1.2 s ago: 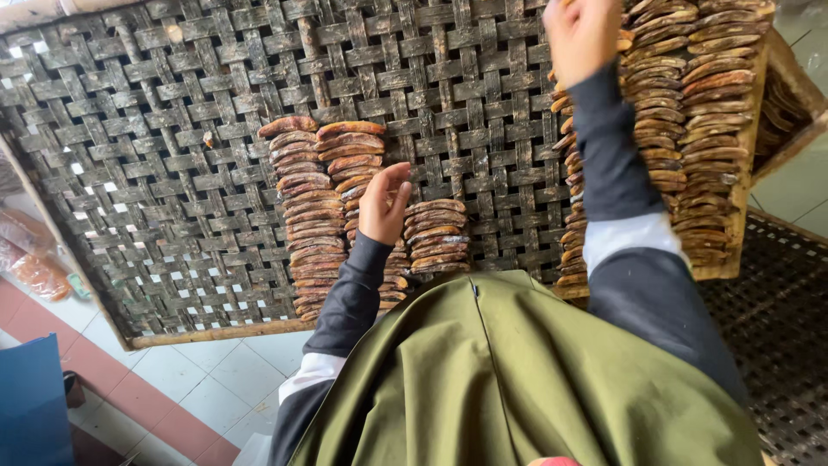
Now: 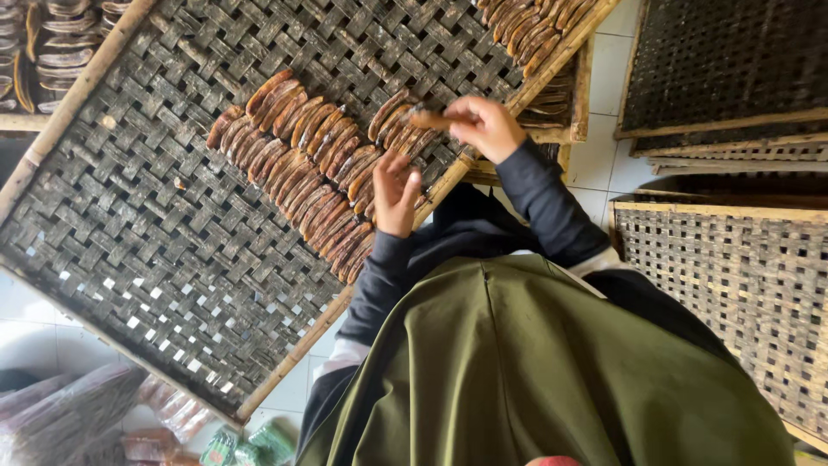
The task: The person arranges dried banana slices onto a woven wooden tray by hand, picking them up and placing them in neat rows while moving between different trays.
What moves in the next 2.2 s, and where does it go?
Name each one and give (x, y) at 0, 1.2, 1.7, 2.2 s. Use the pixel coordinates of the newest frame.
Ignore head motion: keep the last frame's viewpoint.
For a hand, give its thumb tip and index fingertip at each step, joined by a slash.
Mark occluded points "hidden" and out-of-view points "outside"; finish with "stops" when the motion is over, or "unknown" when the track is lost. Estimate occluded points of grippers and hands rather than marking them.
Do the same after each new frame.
curved brown dried banana slice: (433, 120) (451, 113) (473, 84) (472, 81)
dark dried banana slice: hidden (501, 111) (514, 100) (508, 105)
left hand: (413, 177)/(396, 155) (432, 119)/(431, 110) (448, 94)/(447, 87) (453, 90)/(450, 81)
right hand: (453, 129)/(449, 118) (506, 91)/(504, 92) (524, 83)/(532, 77) (510, 106)/(518, 95)

